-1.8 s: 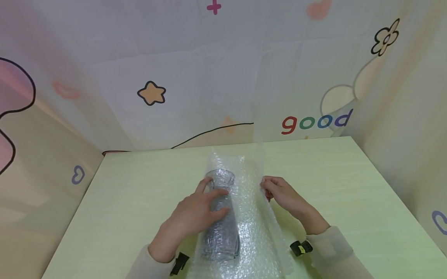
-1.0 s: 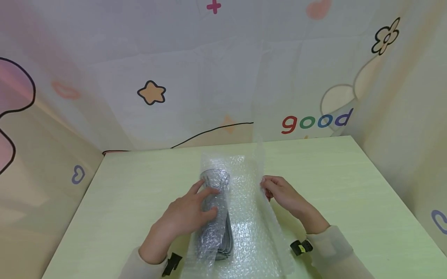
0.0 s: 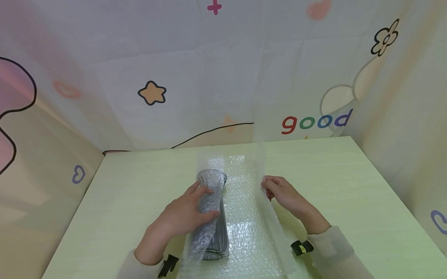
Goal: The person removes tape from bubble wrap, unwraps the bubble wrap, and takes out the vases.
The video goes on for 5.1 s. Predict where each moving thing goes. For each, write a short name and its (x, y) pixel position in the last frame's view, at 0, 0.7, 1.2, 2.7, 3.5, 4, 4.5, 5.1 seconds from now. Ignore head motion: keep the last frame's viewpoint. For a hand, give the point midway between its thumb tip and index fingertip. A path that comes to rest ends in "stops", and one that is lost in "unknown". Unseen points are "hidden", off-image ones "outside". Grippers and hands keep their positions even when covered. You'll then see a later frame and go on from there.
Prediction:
gray ribbed glass vase: (211, 215) (207, 216) (206, 216) (200, 215) (196, 215) (193, 215) stops
clear bubble wrap sheet: (235, 219) (233, 219) (233, 219) (230, 218) (229, 219) (227, 218) stops
left hand: (219, 199) (213, 198) (211, 198) (205, 202) (200, 203) (194, 202) (192, 203) (188, 204)

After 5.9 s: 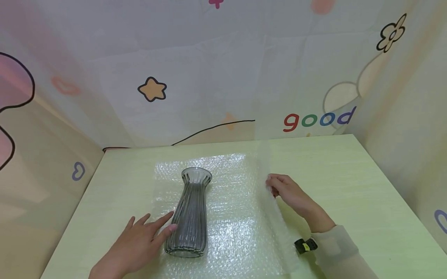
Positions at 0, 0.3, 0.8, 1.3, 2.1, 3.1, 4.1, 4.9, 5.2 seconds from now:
left hand: (181, 215) (182, 218) (186, 220) (187, 220) (187, 218) (182, 224) (184, 216) (186, 211) (187, 207)
right hand: (269, 183) (270, 183) (272, 182) (274, 182) (291, 182) (290, 183) (295, 185) stops

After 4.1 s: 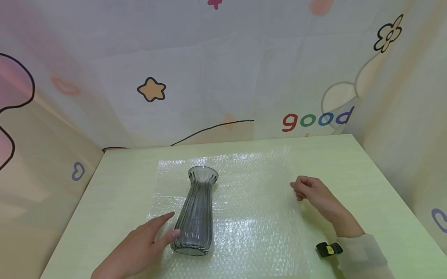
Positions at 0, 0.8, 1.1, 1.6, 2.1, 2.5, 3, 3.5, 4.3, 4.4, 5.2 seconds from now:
left hand: (183, 216) (185, 210) (187, 207) (189, 200) (192, 196) (196, 196) (200, 195) stops
right hand: (294, 184) (294, 184) (292, 185) (285, 188) (269, 199) (247, 205) (225, 208) (215, 207) (211, 206) stops

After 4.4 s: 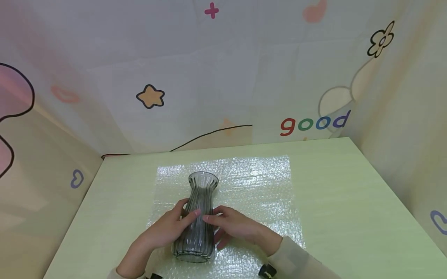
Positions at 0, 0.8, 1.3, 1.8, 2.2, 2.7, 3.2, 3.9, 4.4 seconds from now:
gray ribbed glass vase: (198, 218) (198, 218) (198, 218) (198, 218) (199, 219) (199, 218) (203, 209) (216, 199) (226, 194)
left hand: (201, 200) (201, 200) (202, 200) (202, 200) (202, 200) (202, 199) (205, 193) (216, 184) (223, 179)

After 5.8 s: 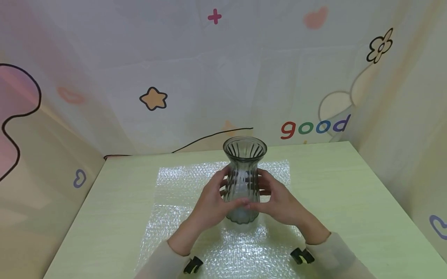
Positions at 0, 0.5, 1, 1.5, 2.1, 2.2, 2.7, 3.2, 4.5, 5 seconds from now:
gray ribbed glass vase: (243, 183) (255, 178) (271, 170) (280, 167) (301, 166) (303, 167) (317, 167) (326, 167) (330, 169) (330, 169)
left hand: (242, 177) (254, 176) (268, 169) (276, 165) (295, 164) (298, 165) (309, 165) (316, 163) (318, 163) (314, 164)
right hand: (248, 184) (259, 181) (273, 174) (280, 170) (299, 168) (302, 169) (314, 172) (322, 169) (326, 170) (326, 170)

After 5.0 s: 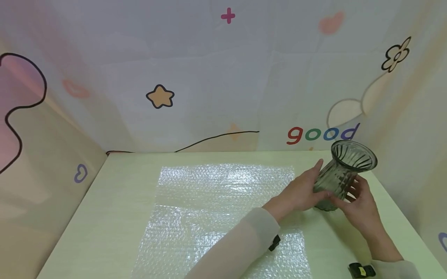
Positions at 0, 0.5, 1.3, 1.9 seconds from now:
left hand: (322, 172) (315, 171) (315, 172) (309, 173)
right hand: (334, 179) (337, 178) (361, 183) (361, 193)

